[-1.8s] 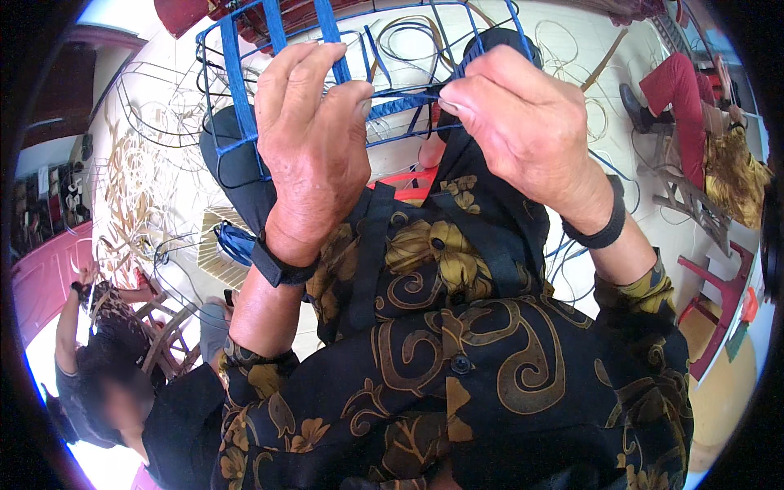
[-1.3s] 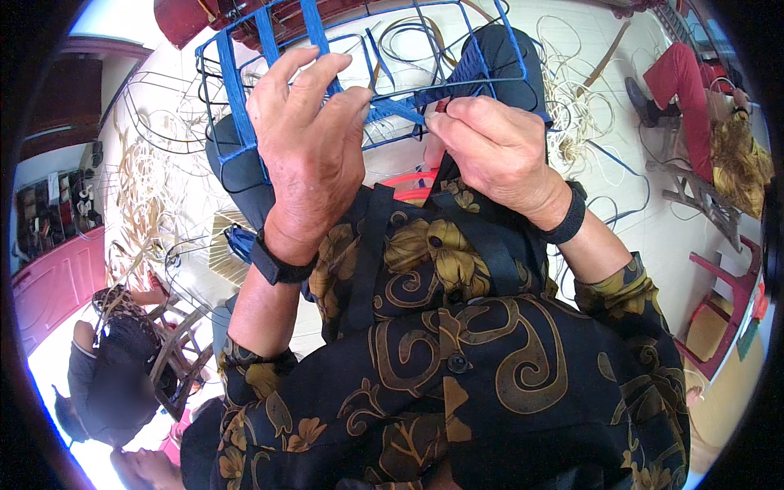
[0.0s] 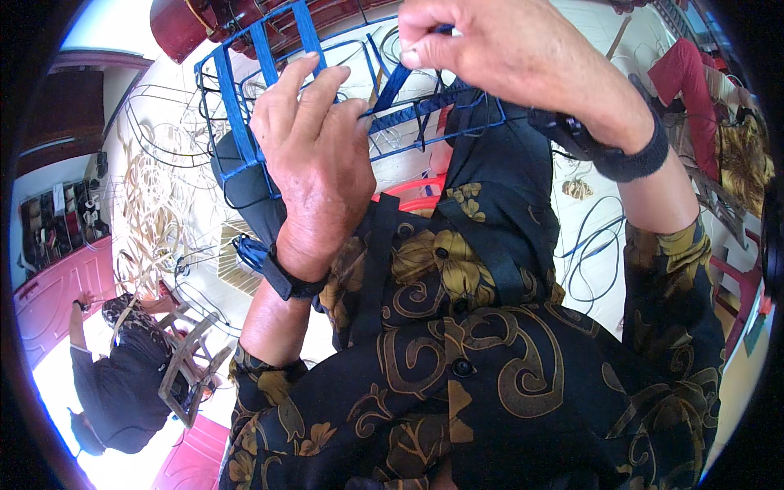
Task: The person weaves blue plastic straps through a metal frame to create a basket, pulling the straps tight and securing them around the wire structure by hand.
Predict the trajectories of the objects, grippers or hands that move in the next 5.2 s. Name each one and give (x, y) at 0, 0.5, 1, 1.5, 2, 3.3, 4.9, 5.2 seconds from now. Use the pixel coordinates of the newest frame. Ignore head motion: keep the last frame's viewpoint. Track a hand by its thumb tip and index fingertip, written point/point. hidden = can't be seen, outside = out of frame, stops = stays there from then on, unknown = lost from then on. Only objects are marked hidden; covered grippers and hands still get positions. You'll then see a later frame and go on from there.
blue wire basket frame: (349, 83) (349, 75) (346, 78) (356, 76) (356, 84) (362, 78) (349, 70) (351, 68)
long blue plastic strap: (394, 85) (388, 89) (391, 89) (394, 83) (409, 73) (433, 92) (404, 129) (413, 147)
left hand: (353, 124)/(354, 108) (353, 125)/(353, 106) (345, 120)/(352, 103) (375, 117)/(378, 95) (374, 114)/(376, 109) (376, 125)/(360, 129) (370, 121)/(382, 105) (375, 121)/(385, 105)
right hand: (413, 50)/(441, 49) (401, 57)/(419, 53) (411, 63)/(430, 62) (413, 57)/(428, 49) (438, 89)/(434, 72) (393, 184)/(393, 123) (408, 159)/(422, 150) (422, 206)/(434, 183)

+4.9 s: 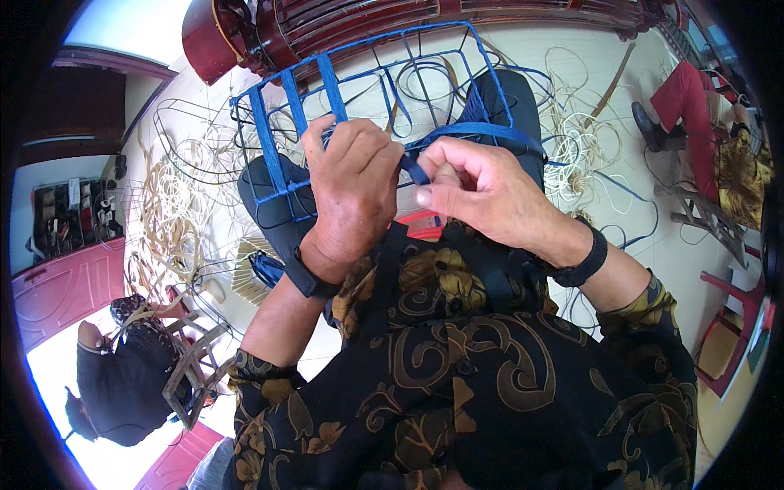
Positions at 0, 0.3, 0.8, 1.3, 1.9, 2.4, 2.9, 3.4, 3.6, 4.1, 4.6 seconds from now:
long blue plastic strap: (415, 170) (422, 187) (608, 157) outside outside (527, 47) (615, 36) (502, 266) (489, 271) (427, 166) (430, 160)
left hand: (387, 161)/(398, 149) (391, 162)/(401, 149) (405, 136)/(411, 135) (401, 66)/(380, 86) (375, 65)/(352, 69) (377, 60)/(367, 60) (400, 46)/(394, 34) (458, 248)/(463, 234) (458, 258)/(467, 239) (458, 258)/(470, 234) (378, 160)/(380, 146)
right hand: (418, 197)/(430, 189) (427, 236)/(438, 218) unknown

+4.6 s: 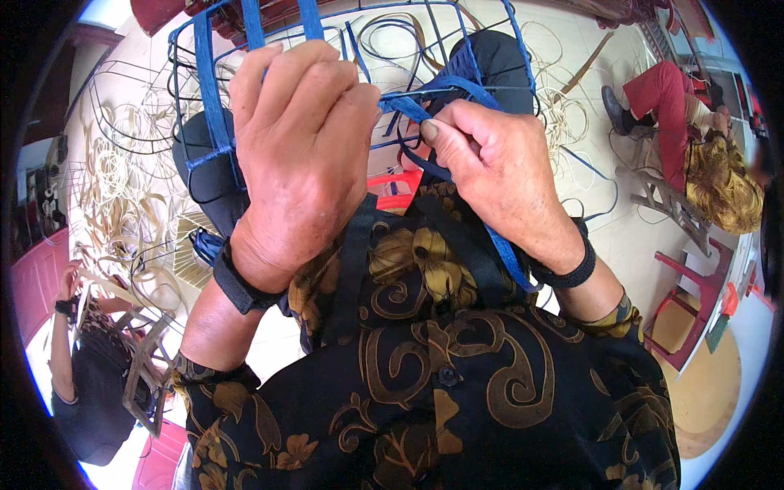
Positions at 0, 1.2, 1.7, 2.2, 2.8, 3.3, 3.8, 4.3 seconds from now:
blue wire basket frame: (353, 76) (354, 73) (355, 67) (343, 68) (342, 67) (338, 72) (337, 67) (343, 62)
long blue plastic strap: (419, 116) (429, 117) (549, 168) (539, 94) (529, 60) (514, 40) (453, 65) (469, 37)
left hand: (357, 111)/(364, 91) (359, 113)/(375, 97) (363, 105)/(376, 98) (365, 101)/(369, 97) (393, 43)/(366, 51) (362, 21)/(342, 26) (351, 6)/outside outside
right hand: (430, 128)/(439, 139) (446, 125)/(465, 145) (454, 54)/(459, 94) outside/(433, 13) outside outside (472, 78)/(464, 46) (571, 50)/(559, 47)

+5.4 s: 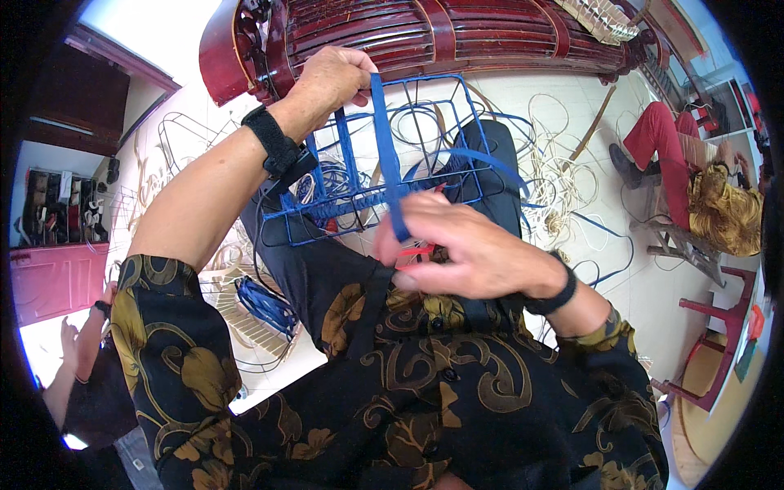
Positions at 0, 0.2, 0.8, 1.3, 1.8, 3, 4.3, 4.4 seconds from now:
long blue plastic strap: (391, 171) (595, 164) (526, 72) (446, 227) (503, 278) (424, 235) (481, 259) (496, 267)
left hand: (375, 76)/(376, 82) (371, 83)/(372, 89) (379, 78)/(373, 88) (373, 76)/(363, 85) stops
right hand: (403, 292)/(399, 264) (663, 377)/(650, 347) (670, 146)/(676, 129) (475, 261)/(485, 256) (593, 315)/(592, 308) (444, 264)/(446, 250) (512, 276)/(510, 285) (529, 286)/(527, 293)

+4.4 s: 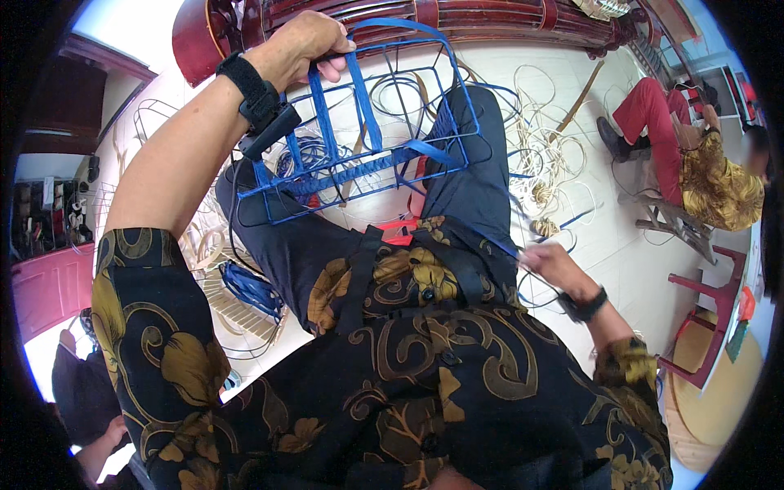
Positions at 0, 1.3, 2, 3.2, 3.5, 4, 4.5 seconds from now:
long blue plastic strap: (488, 238) (503, 245) (362, 27) (347, 43) stops
left hand: (353, 42)/(345, 50) (351, 46)/(344, 54) (356, 53)/(352, 61) (342, 53)/(344, 61) (341, 54)/(344, 61) (339, 52)/(341, 58) (345, 54)/(345, 60)
right hand: (521, 259)/(520, 267) (630, 315)/(634, 315) (375, 24)/(379, 17) (352, 23)/(347, 26) (353, 29)/(349, 30) (345, 30)/(348, 27) (351, 32)/(351, 29)

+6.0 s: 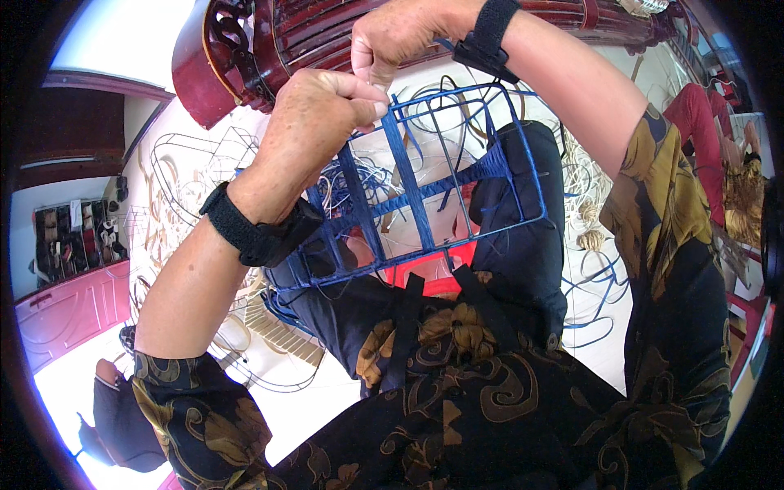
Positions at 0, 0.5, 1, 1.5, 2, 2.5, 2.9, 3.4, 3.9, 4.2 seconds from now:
blue wire basket frame: (405, 196) (408, 194) (402, 204) (397, 191) (401, 186) (396, 186) (396, 189) (400, 189) (395, 187) (389, 188)
long blue plastic strap: (387, 113) (383, 109) (392, 122) (391, 125) (395, 124) (393, 128) (399, 141) (419, 184) (415, 208) (416, 232)
left hand: (378, 110)/(381, 103) (377, 108)/(380, 111) (385, 106)/(385, 124) (387, 106)/(388, 119) (383, 98)/(384, 113) (384, 101)/(385, 115) (387, 103)/(391, 117) (384, 98)/(385, 117) (382, 268)/(398, 257) (429, 261)/(441, 253)
right hand: (387, 83)/(373, 92) (380, 73)/(375, 72) (429, 129)/(422, 116) (487, 181)/(479, 153) (471, 299)/(461, 278) (425, 202)/(431, 159) (381, 187)/(385, 132) (421, 217)/(403, 216) (430, 237)/(411, 250) (428, 236)/(406, 250)

